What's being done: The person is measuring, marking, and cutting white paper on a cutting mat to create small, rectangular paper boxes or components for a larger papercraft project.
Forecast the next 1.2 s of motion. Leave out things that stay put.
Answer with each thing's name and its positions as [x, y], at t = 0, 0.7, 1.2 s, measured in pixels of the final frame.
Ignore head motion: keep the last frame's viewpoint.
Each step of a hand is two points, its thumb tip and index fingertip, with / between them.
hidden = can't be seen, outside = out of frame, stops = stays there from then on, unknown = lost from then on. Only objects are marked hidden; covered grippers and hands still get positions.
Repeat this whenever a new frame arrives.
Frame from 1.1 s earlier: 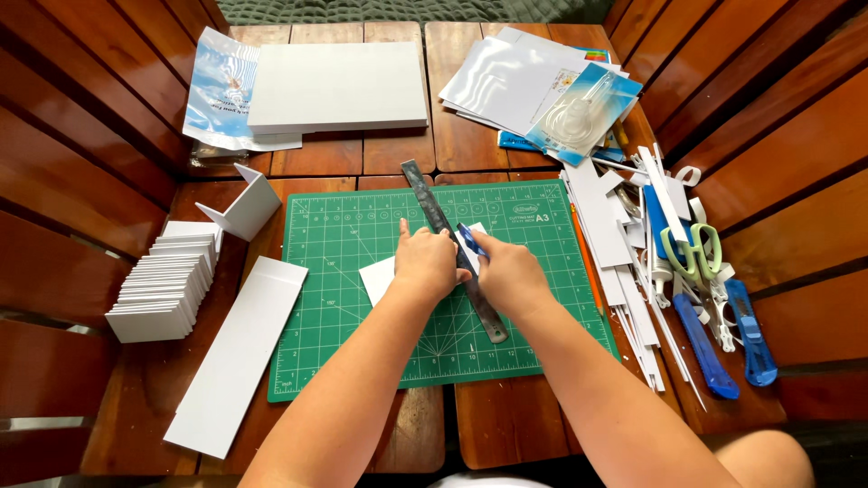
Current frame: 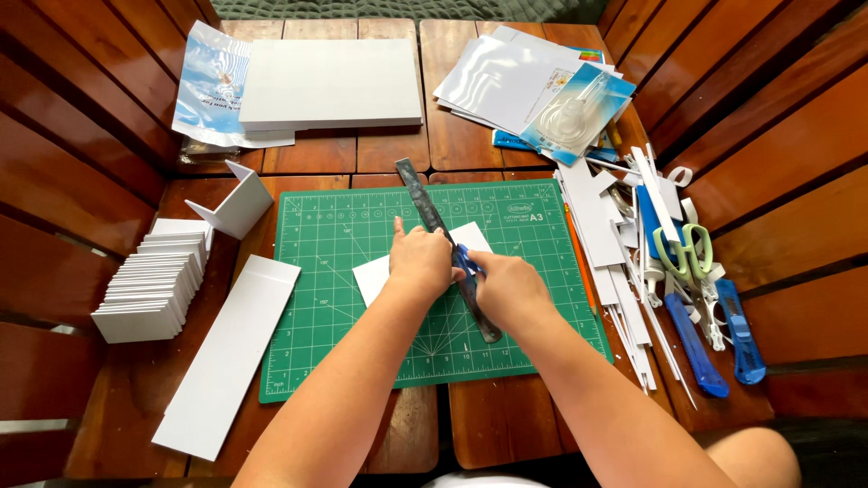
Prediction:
blue utility knife: [467, 263] [521, 270] [494, 234]
right hand: [484, 276]/[463, 257] [526, 296]/[520, 260] [479, 261]/[493, 249]

